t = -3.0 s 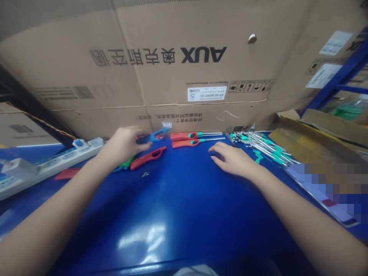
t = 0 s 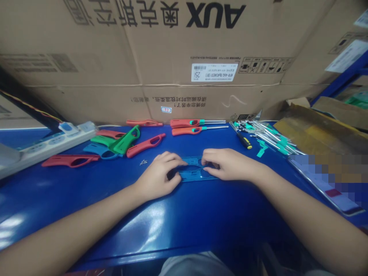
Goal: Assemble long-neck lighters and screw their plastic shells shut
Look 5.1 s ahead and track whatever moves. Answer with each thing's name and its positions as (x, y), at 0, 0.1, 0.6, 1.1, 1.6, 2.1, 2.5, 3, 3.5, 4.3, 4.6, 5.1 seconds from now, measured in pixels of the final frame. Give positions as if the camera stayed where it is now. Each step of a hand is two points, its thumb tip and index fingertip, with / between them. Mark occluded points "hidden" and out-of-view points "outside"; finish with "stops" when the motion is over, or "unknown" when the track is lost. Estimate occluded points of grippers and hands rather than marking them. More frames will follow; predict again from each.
left hand: (177, 174)/(189, 166) (177, 174)/(189, 166) (177, 175)/(188, 166) (185, 178)/(191, 167) stops
right hand: (206, 170)/(205, 169) (206, 170)/(205, 169) (203, 168)/(207, 172) (264, 130)/(258, 129) (267, 143)/(265, 141) (265, 134)/(269, 134) (264, 123)/(269, 127) (262, 129)/(267, 132) (258, 130)/(268, 137) (270, 116)/(269, 121) (256, 133)/(259, 136) (246, 137)/(254, 139)

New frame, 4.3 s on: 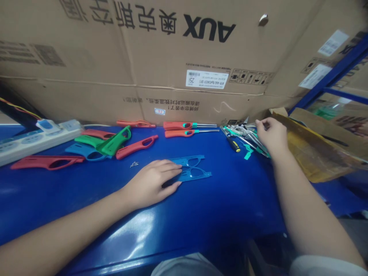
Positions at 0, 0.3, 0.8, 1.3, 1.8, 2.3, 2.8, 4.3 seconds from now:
right hand: (256, 123)/(255, 127) (244, 138)/(246, 140) (235, 141)/(242, 143) (235, 138)/(234, 139) (238, 134)/(238, 135) (233, 139)/(237, 136) (237, 133)/(239, 136) (233, 139)/(235, 137)

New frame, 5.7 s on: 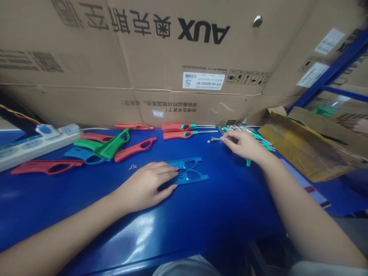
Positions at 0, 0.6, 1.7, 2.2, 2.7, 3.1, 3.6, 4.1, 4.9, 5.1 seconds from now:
blue lighter shell half (base): (186, 178) (179, 180) (179, 179) (179, 179) (180, 179) (181, 180) (178, 182) (179, 182) (178, 185) (179, 186)
metal lighter neck with white wires: (227, 138) (198, 169) (203, 181) (207, 179) (209, 179) (209, 184) (201, 180) stops
left hand: (175, 186)/(180, 176) (178, 186)/(181, 174) (177, 178)/(180, 182) (176, 175)/(177, 177) (177, 182)/(182, 178) (178, 183)/(185, 179) (178, 186)/(184, 176) (174, 188)/(183, 175) (179, 191)/(186, 178) (179, 191)/(187, 180)
right hand: (221, 140)/(222, 144) (195, 171)/(191, 171) (195, 186)/(197, 186) (203, 184)/(201, 182) (207, 183)/(206, 184) (203, 188)/(203, 185) (190, 180)/(188, 181) (193, 179)/(191, 179) (193, 181)/(187, 183) (193, 183)/(187, 184)

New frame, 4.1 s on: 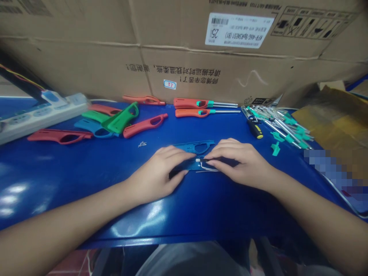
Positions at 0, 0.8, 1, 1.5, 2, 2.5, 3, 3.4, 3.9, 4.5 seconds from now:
blue lighter shell half (base): (191, 165) (191, 168) (191, 168) (193, 169) (198, 167) (196, 166) (195, 164) (196, 163) stops
metal lighter neck with white wires: (220, 165) (218, 167) (218, 167) (217, 168) (231, 170) (228, 165) (227, 161) (226, 164) stops
left hand: (185, 170)/(197, 157) (191, 174)/(199, 161) (191, 174)/(201, 163) (191, 176)/(200, 166) (189, 176)/(199, 166) (187, 175)/(195, 167) (186, 172)/(194, 163) (187, 172)/(195, 163) (187, 172)/(195, 162) (186, 172)/(200, 167)
right hand: (209, 163)/(206, 163) (207, 166)/(200, 166) (208, 168)/(200, 167) (210, 170)/(199, 166) (235, 172)/(236, 171) (229, 166)/(222, 170) (228, 163)/(224, 165) (227, 165)/(226, 169) (223, 168)/(223, 170) (208, 173)/(204, 172)

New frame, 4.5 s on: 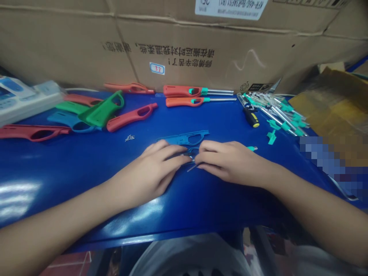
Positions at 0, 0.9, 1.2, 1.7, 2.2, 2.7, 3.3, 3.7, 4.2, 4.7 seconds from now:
right hand: (202, 166)/(198, 166) (204, 160)/(202, 164) (204, 158)/(203, 163) (204, 159)/(203, 163) (205, 160)/(203, 163) (203, 159)/(203, 162) (203, 158)/(206, 162) (204, 158)/(207, 163) (204, 158)/(207, 161) (205, 158)/(203, 163)

